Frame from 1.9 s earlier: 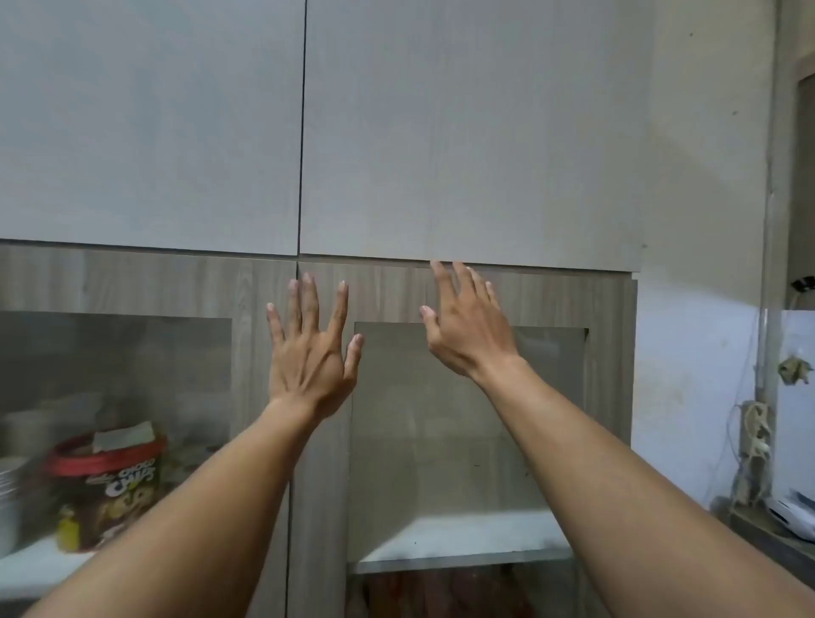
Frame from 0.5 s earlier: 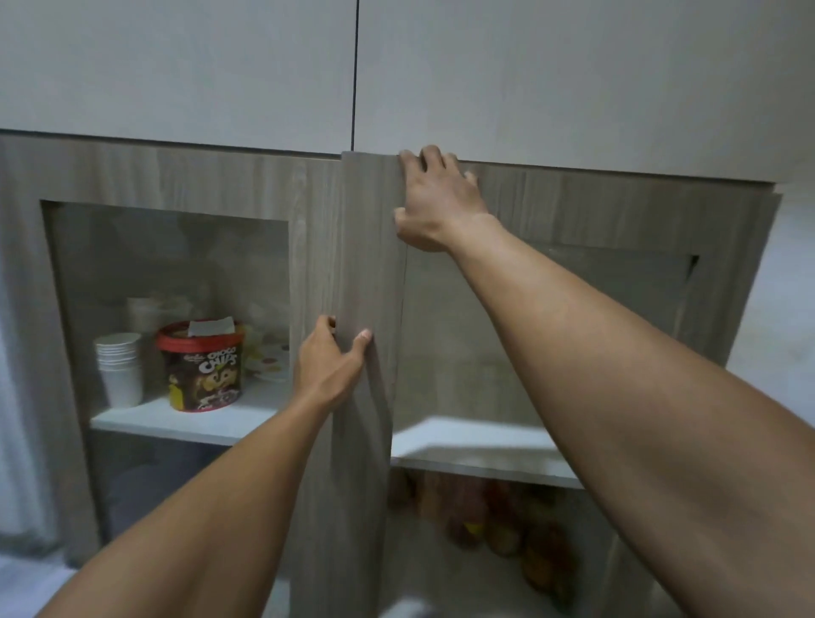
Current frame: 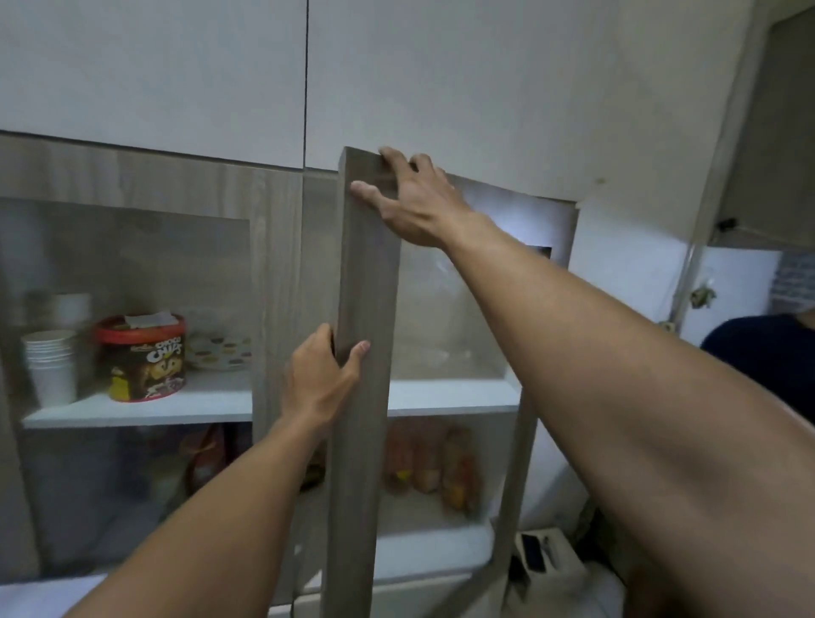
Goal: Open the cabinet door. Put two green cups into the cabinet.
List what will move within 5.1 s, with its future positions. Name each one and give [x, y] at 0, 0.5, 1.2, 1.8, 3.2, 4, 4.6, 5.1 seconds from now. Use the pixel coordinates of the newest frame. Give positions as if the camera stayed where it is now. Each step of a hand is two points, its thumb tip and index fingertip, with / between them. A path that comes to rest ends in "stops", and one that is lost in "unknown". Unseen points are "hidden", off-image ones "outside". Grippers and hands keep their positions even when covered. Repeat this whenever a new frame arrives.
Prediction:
wood-framed glass cabinet door: [443, 401] [513, 485] [638, 501] [659, 459] [691, 445] stops
left hand: [363, 342]/[341, 352] [521, 430]/[498, 430] outside outside [611, 345]/[586, 297] [78, 405]/[34, 357] outside outside
right hand: [355, 182]/[386, 150] [522, 191]/[572, 141] outside outside [686, 307]/[695, 247] [157, 355]/[177, 299] outside outside

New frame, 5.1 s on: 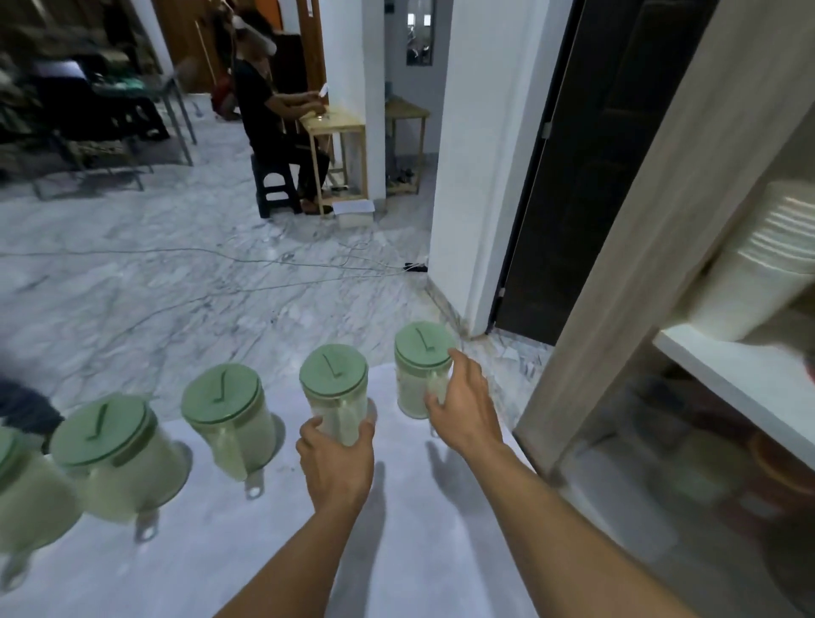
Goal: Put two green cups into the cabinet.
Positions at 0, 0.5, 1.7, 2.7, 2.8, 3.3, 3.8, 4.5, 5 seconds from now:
green lidded cup: [424, 367] [424, 369] [693, 558] hidden hidden hidden hidden hidden hidden
left hand: [369, 420]/[322, 421] [364, 403]/[359, 411] [358, 438]/[369, 466] unknown
right hand: [429, 394]/[451, 352] [417, 390]/[423, 386] [711, 598]/[701, 602] unknown

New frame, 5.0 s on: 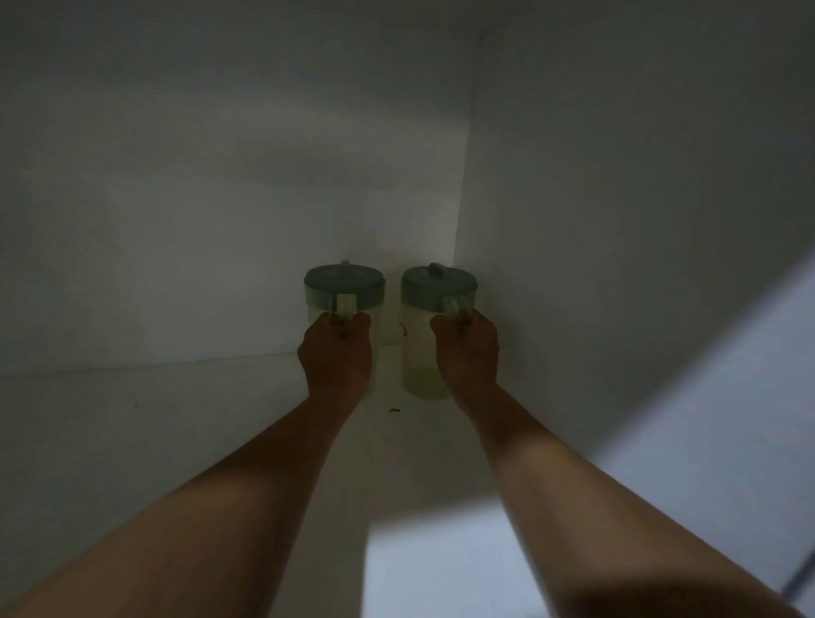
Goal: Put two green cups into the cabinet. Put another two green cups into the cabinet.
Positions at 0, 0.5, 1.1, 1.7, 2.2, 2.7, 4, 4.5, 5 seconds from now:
left hand: [359, 311]/[357, 325] [362, 307]/[348, 318] [374, 310]/[300, 254] unknown
right hand: [436, 320]/[442, 326] [426, 310]/[437, 314] [462, 329]/[505, 266] unknown

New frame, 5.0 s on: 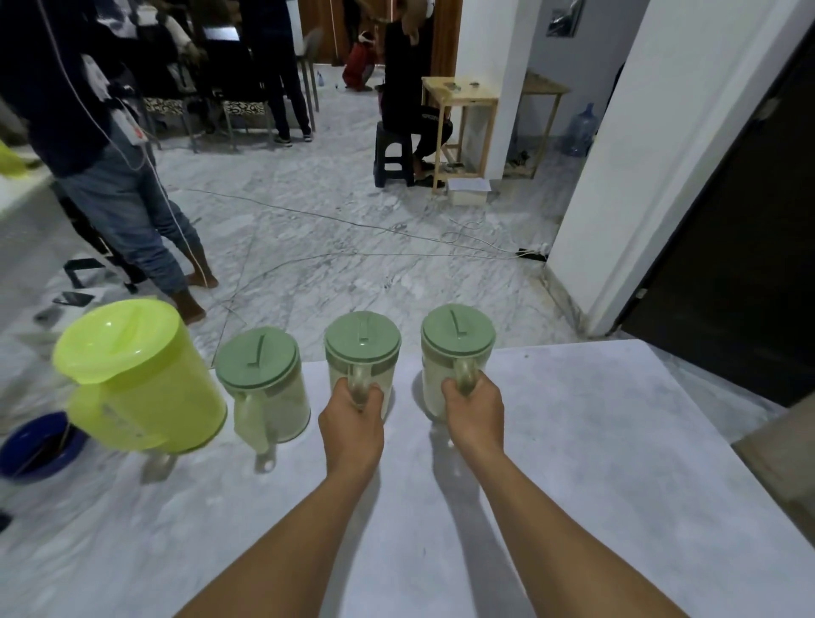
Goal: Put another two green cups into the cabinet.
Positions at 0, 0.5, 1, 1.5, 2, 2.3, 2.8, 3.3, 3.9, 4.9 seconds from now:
green lidded cup: [455, 359] [510, 355] hidden hidden hidden hidden hidden hidden hidden hidden
green lidded cup: [362, 362] [362, 318] [710, 434] hidden hidden hidden hidden hidden hidden hidden
left hand: [370, 384]/[369, 399] [370, 333]/[371, 352] [760, 462]/[692, 474] unknown
right hand: [450, 380]/[452, 381] [506, 376]/[503, 388] unknown

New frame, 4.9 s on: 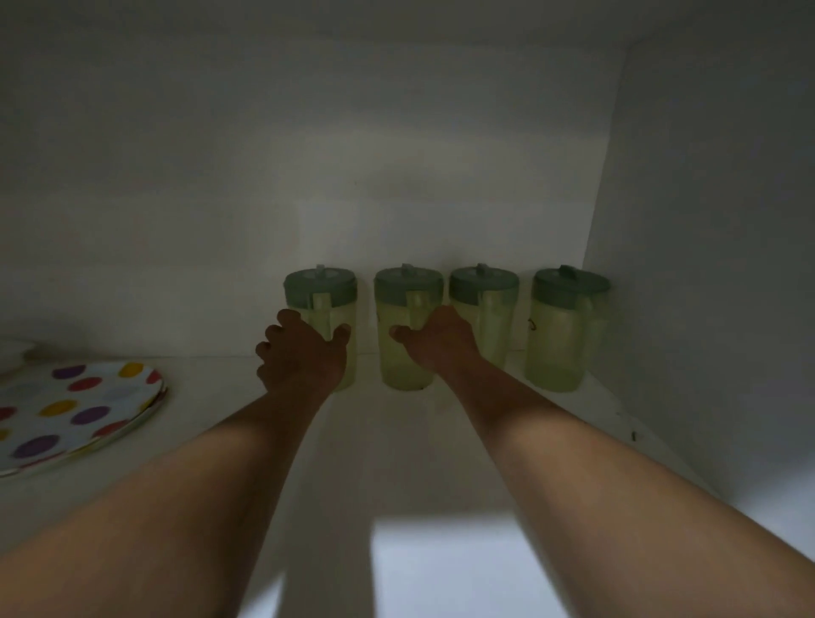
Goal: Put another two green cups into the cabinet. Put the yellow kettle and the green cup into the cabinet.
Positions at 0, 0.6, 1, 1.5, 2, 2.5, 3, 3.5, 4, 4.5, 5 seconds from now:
left hand: [346, 325]/[292, 320] [322, 327]/[268, 225] unknown
right hand: [390, 322]/[424, 322] [399, 356]/[442, 334] unknown

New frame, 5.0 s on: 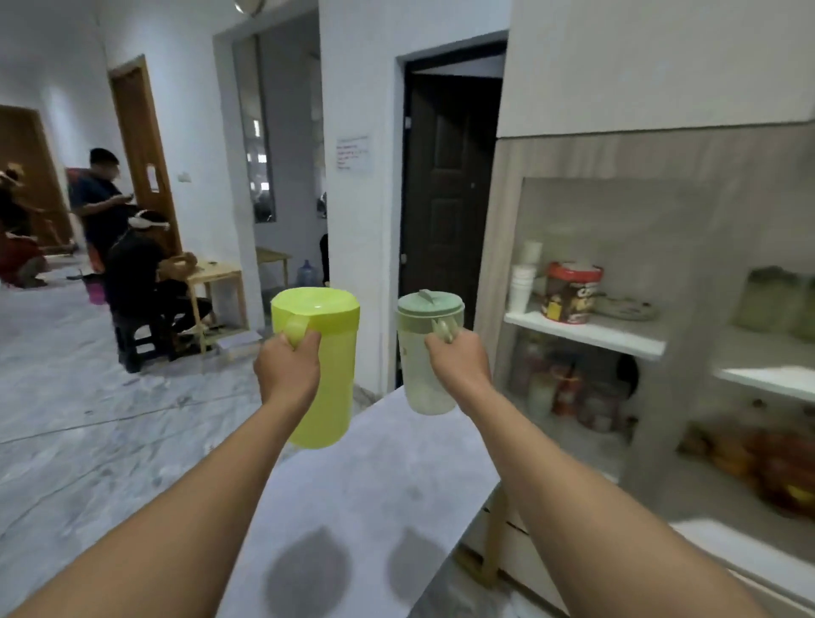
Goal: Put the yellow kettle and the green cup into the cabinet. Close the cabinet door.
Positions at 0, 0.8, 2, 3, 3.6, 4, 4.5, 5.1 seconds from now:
green lidded cup: [429, 350] outside outside outside outside outside hidden hidden
yellow plastic kettle: [316, 364] [728, 326] outside outside outside outside outside hidden
left hand: [309, 329]/[305, 357] [739, 275]/[728, 307] outside outside outside outside outside unknown
right hand: [432, 342]/[430, 350] outside outside outside outside outside unknown

